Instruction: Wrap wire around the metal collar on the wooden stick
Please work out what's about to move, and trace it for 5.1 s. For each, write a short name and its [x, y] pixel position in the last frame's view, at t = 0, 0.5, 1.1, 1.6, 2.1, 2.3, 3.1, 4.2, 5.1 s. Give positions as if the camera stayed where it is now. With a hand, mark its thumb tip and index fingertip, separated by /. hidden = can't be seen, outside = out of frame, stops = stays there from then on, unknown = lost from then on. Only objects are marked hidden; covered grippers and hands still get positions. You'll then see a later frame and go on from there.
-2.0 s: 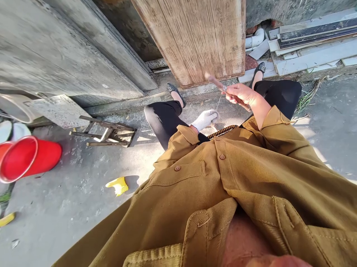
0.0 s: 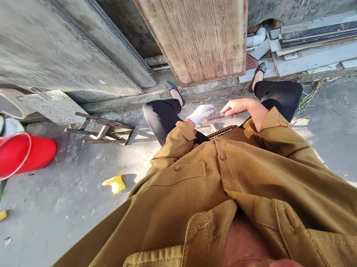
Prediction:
wooden stick with metal collar: [221, 114] [225, 109] [223, 101] [226, 122] [225, 101] [226, 113] [226, 102] [227, 117] [226, 122]
left hand: [213, 113]/[215, 115] [218, 118]/[218, 121] [217, 118]/[219, 121] [214, 118]/[216, 120] [218, 120]/[219, 123] [215, 117]/[218, 120] [217, 118]/[219, 121] [214, 115]/[217, 118] [214, 116]/[216, 118]
right hand: [224, 117]/[225, 118] [227, 113]/[229, 115] [222, 104]/[227, 107] [229, 125]/[232, 124] [225, 102]/[228, 105] [228, 115]/[230, 116] [224, 104]/[228, 106] [228, 118]/[229, 118] [228, 125]/[229, 124]

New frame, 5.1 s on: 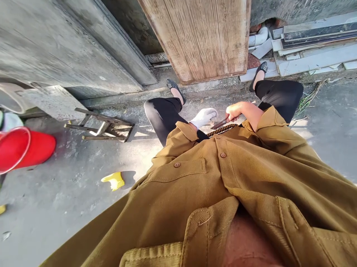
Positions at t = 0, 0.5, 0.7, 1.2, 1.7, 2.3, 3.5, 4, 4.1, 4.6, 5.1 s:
wooden stick with metal collar: [226, 121] [222, 99] [223, 100] [222, 96] [225, 108] [225, 102] [224, 104] [214, 29] [219, 42] [208, 18] [215, 59]
thin metal wire: hidden [219, 108] [219, 107] [219, 105] hidden hidden [219, 100] [214, 61] [216, 62] [204, 41] [209, 65]
left hand: [215, 114]/[217, 117] [218, 116]/[220, 118] [218, 116]/[220, 118] [220, 114]/[220, 117] [219, 115]/[220, 119] [218, 116]/[220, 118] [215, 98]/[216, 102] [215, 81]/[217, 87] [213, 79]/[215, 85] [202, 58]/[203, 63] [204, 68]/[204, 72]
right hand: [229, 124]/[230, 123] [221, 101]/[224, 104] [222, 103]/[224, 106] [221, 98]/[223, 102] [226, 111]/[227, 112] [224, 104]/[227, 108] [226, 109]/[230, 109] [215, 37]/[220, 47] [219, 52]/[224, 56] [211, 32]/[218, 38] [218, 63]/[221, 65]

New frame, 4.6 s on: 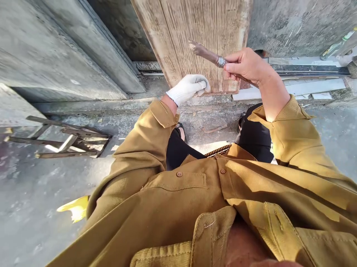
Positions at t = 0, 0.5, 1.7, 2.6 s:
wooden stick with metal collar: [221, 62] [216, 83] [220, 98] [224, 92]
thin metal wire: [213, 75] [210, 89] hidden hidden
left hand: [206, 85]/[208, 91] [206, 92]/[206, 96] [204, 92]/[204, 94] [214, 104]/[215, 107]
right hand: [221, 72]/[228, 78] [217, 87]/[220, 90] [223, 101]/[227, 103] [226, 96]/[229, 97]

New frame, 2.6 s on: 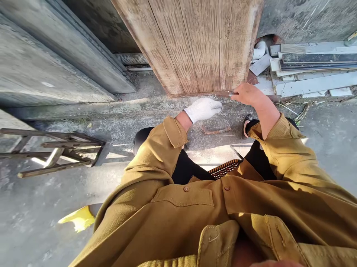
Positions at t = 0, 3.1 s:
wooden stick with metal collar: [230, 94] [233, 109]
right hand: [232, 99]/[237, 102] [235, 113]/[237, 110]

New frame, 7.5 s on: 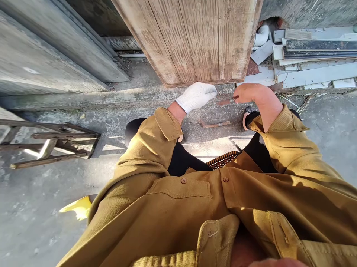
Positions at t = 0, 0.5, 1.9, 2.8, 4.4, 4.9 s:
wooden stick with metal collar: [232, 100] [229, 92] [227, 108] [240, 60] [228, 84] [223, 104]
thin metal wire: [224, 87] [221, 94] [220, 99] [225, 75] hidden hidden
curved brown stick: [214, 125] [214, 125] [209, 125] [205, 122] [202, 115] [201, 119]
left hand: [213, 96]/[214, 100] [215, 96]/[215, 99] [212, 93]/[212, 96] [215, 96]/[217, 101] [207, 89]/[209, 94] [210, 97]/[208, 101]
right hand: [236, 103]/[239, 104] [231, 100]/[234, 100] [226, 98]/[232, 98] [235, 66]/[238, 72] [223, 76]/[229, 82] [228, 105]/[230, 105]

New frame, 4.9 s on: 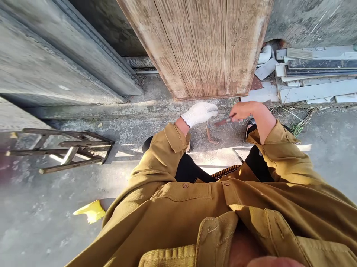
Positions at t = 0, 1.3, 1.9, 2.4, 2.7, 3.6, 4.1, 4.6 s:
wooden stick with metal collar: [229, 119] [234, 85] [230, 92] [231, 89] [231, 95] [228, 118] [235, 86] [228, 124]
thin metal wire: hidden [226, 105] [223, 102] [224, 103] hidden hidden [227, 104] [223, 117]
curved brown stick: [209, 134] [212, 136] [208, 136] [210, 132] [211, 132] [212, 132] [220, 126] [211, 128]
left hand: [217, 113]/[215, 116] [220, 119]/[221, 124] [216, 109]/[217, 114] [218, 114]/[218, 119] [218, 116]/[218, 118] [218, 118]/[218, 122] [223, 117]/[223, 122] [218, 114]/[217, 117]
right hand: [234, 120]/[235, 121] [233, 90]/[234, 94] [228, 102]/[231, 104] [233, 95]/[235, 99] [234, 100]/[235, 104] [231, 122]/[235, 122] [232, 89]/[236, 96] [223, 108]/[232, 111]

